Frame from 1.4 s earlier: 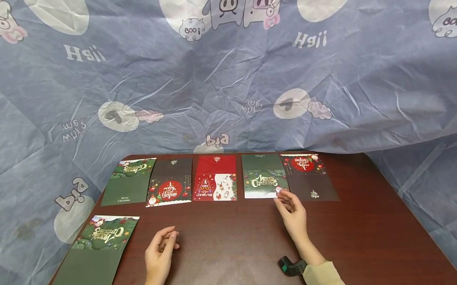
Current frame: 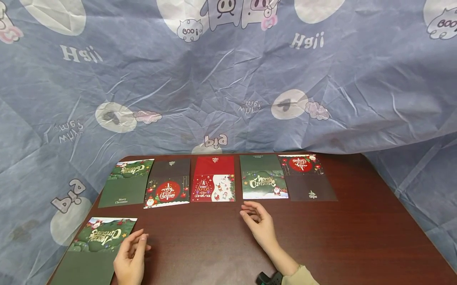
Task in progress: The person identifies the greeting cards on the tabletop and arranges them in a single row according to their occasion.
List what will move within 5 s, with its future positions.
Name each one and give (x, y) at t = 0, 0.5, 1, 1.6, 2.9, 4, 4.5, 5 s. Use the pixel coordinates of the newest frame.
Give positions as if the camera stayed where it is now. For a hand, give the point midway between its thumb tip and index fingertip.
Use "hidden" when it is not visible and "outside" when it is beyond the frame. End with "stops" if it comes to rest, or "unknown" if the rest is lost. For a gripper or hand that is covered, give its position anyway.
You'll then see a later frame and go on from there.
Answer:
green Merry Christmas card: (94, 251) (94, 251) (94, 251) (94, 251) (94, 251) (95, 250) (103, 250) (106, 244)
left hand: (147, 233) (131, 234) (108, 235) (83, 239) (67, 239) (73, 247) (78, 244) (82, 237)
right hand: (247, 208) (234, 213) (217, 220) (196, 230) (166, 241) (148, 243) (145, 244) (143, 250)

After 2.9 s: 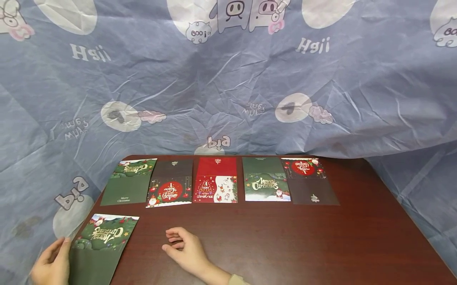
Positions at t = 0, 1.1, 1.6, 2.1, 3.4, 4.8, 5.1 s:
green Merry Christmas card: (96, 249) (98, 248) (106, 248) (110, 242) (128, 235) (155, 229) (161, 228)
left hand: (69, 236) (75, 245) (80, 241) (85, 235) (105, 231) (133, 230) (139, 229)
right hand: (169, 240) (150, 243) (147, 243) (145, 249) (160, 234) (184, 226) (190, 224)

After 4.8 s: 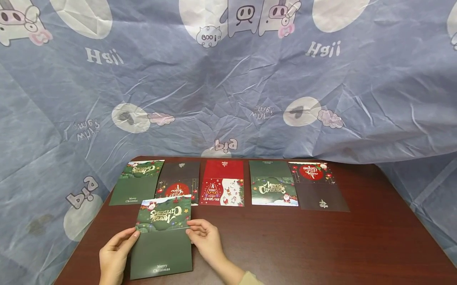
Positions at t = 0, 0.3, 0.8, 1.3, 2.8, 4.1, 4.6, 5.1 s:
green Merry Christmas card: (163, 230) (169, 229) (178, 229) (188, 228) (224, 220) (254, 217) (268, 217) (282, 217)
left hand: (140, 231) (146, 230) (156, 231) (166, 230) (204, 220) (236, 217) (249, 219) (264, 220)
right hand: (191, 227) (197, 227) (206, 226) (216, 225) (252, 218) (284, 214) (297, 214) (313, 214)

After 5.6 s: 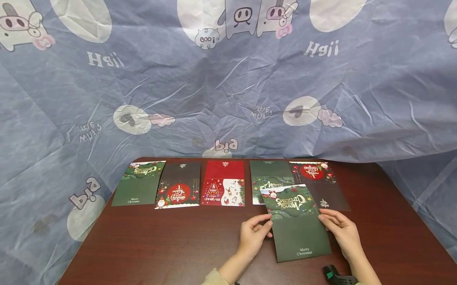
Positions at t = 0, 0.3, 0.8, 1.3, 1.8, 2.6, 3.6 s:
green Merry Christmas card: (296, 218) (301, 218) (312, 220) (324, 222) (332, 222) (342, 218) (348, 217)
left hand: (277, 220) (282, 221) (293, 223) (305, 224) (312, 224) (322, 220) (327, 218)
right hand: (326, 214) (331, 214) (343, 217) (355, 221) (365, 223) (377, 221) (384, 220)

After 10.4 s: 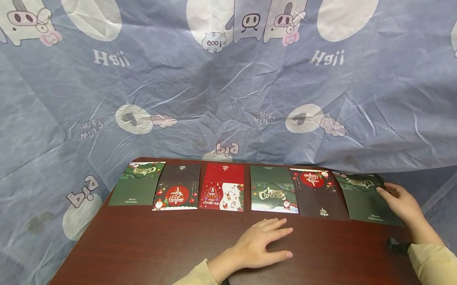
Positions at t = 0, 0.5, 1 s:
left hand: (297, 242) (291, 241) (282, 239)
right hand: (389, 186) (366, 188) (341, 190)

